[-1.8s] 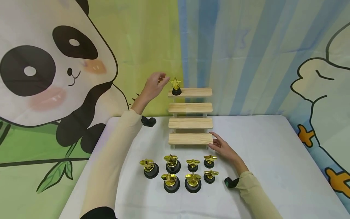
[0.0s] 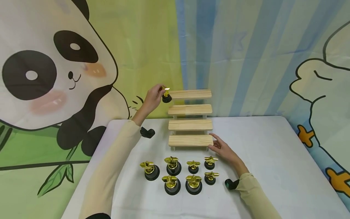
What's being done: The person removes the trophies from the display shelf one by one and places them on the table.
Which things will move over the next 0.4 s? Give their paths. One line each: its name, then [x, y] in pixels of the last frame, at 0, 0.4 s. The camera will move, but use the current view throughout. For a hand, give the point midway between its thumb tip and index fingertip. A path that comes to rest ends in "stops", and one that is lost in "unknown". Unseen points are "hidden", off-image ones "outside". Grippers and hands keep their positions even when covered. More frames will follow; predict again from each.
small gold star trophy with black base: [166, 95] [165, 103]
left hand: [164, 89] [164, 97]

